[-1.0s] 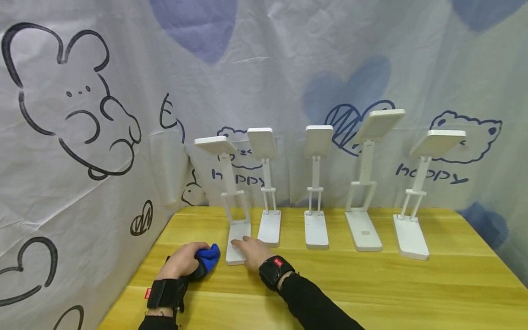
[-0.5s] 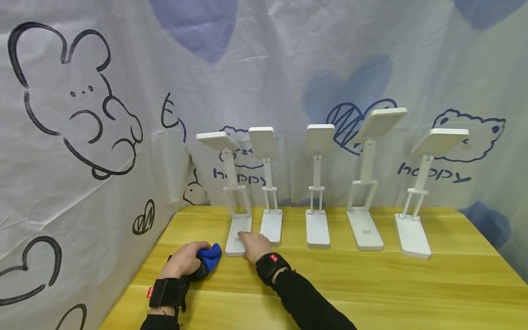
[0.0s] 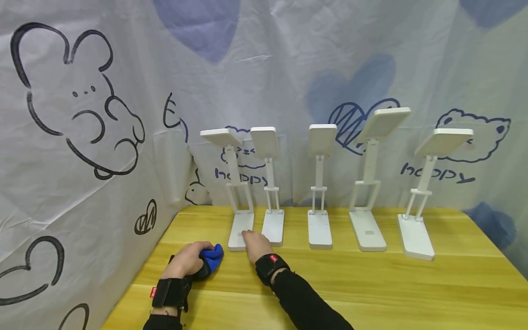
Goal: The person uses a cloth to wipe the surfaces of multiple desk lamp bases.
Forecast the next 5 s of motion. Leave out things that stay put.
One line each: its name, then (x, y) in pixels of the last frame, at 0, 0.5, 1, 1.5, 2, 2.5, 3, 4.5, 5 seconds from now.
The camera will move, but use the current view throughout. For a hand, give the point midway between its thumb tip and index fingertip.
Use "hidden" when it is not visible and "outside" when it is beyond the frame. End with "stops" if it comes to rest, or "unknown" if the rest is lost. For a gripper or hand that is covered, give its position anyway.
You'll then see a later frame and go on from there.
blue and dark gray cloth: (210, 260) (210, 263) (214, 269) (216, 270) (224, 271) (230, 271) (242, 269) (273, 261) (279, 261)
slim white folding desk lamp: (271, 189) (271, 189) (271, 189) (271, 189) (272, 191) (272, 195) (279, 205) (286, 220) (286, 220)
left hand: (207, 251) (207, 254) (212, 259) (215, 261) (222, 261) (231, 260) (244, 254) (270, 246) (274, 248)
right hand: (245, 236) (244, 234) (253, 228) (257, 234) (260, 237) (264, 243) (272, 257) (293, 227) (288, 218)

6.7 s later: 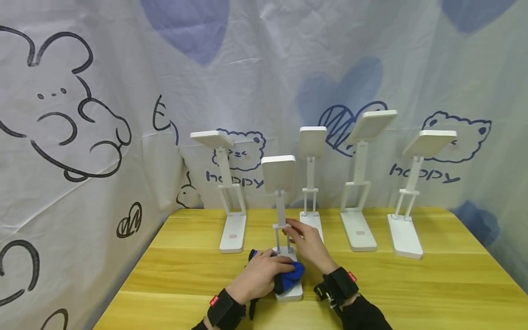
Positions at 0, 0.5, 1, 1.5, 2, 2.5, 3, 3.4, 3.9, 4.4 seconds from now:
blue and dark gray cloth: (286, 276) (276, 289) (268, 270) (280, 264) (287, 276) (271, 289) (269, 271) (276, 264) (284, 268) (287, 285)
left hand: (283, 265) (272, 275) (265, 258) (277, 255) (284, 265) (270, 276) (266, 258) (272, 252) (280, 257) (286, 273)

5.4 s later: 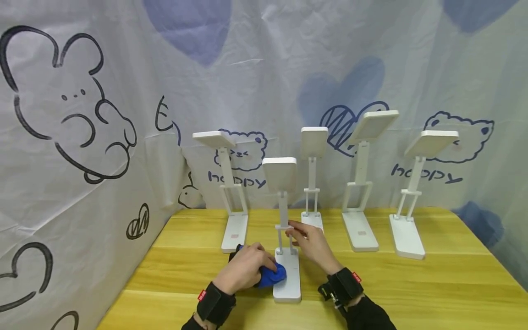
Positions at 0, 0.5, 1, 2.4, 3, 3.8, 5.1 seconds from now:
blue and dark gray cloth: (270, 275) (277, 264) (288, 267) (267, 279) (277, 264) (286, 280) (247, 273)
left hand: (268, 264) (274, 254) (285, 258) (264, 266) (274, 255) (283, 269) (245, 261)
right hand: (285, 222) (285, 222) (285, 222) (286, 222) (285, 222) (286, 223) (286, 250)

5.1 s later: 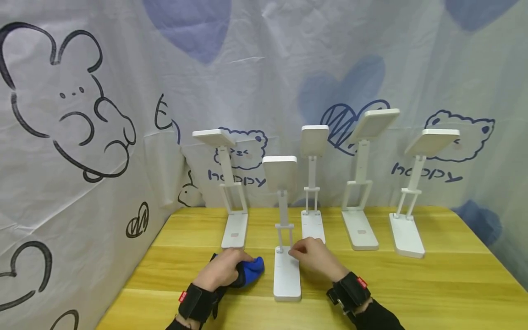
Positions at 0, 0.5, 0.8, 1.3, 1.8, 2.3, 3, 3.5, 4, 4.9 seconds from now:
blue and dark gray cloth: (247, 272) (242, 271) (240, 274) (241, 273) (241, 274) (242, 273) (249, 275) (252, 275) (261, 279) (262, 279)
slim white folding desk lamp: (284, 226) (284, 227) (285, 226) (281, 222) (278, 210) (273, 199) (273, 193) stops
left hand: (245, 260) (241, 259) (239, 263) (239, 263) (239, 263) (239, 263) (246, 266) (249, 266) (258, 269) (259, 269)
right hand: (286, 248) (272, 282) (275, 284) (275, 272) (273, 258) (268, 244) (266, 237) (266, 233) (283, 225) (312, 188)

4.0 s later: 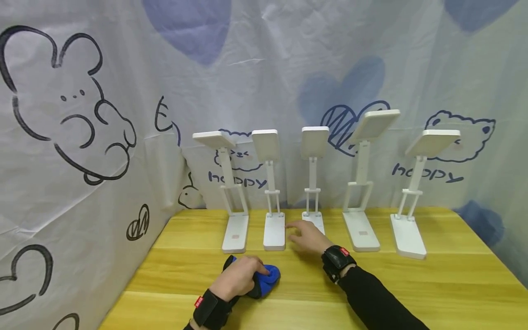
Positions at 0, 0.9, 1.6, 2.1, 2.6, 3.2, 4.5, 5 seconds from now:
blue and dark gray cloth: (262, 280) (263, 280) (263, 280) (263, 281) (263, 281) (263, 280) (284, 261) (294, 257)
slim white folding desk lamp: (313, 191) (313, 191) (312, 195) (313, 203) (314, 208) (316, 216) stops
right hand: (284, 227) (312, 190) (312, 192) (313, 199) (313, 205) (315, 212) stops

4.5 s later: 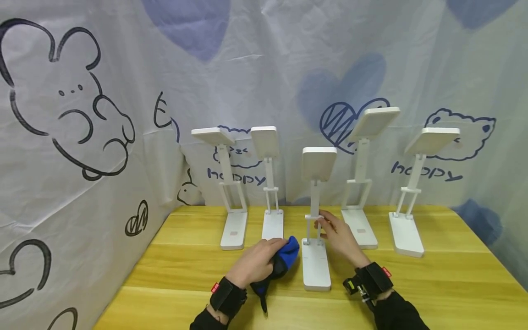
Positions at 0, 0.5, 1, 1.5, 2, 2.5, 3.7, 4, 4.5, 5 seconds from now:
blue and dark gray cloth: (282, 258) (292, 255) (306, 255) (316, 255) (317, 272) (306, 284) (318, 256) (322, 262) (319, 284) (302, 266)
left hand: (279, 243) (288, 241) (301, 245) (312, 248) (312, 262) (301, 272) (312, 249) (318, 255) (314, 274) (298, 258)

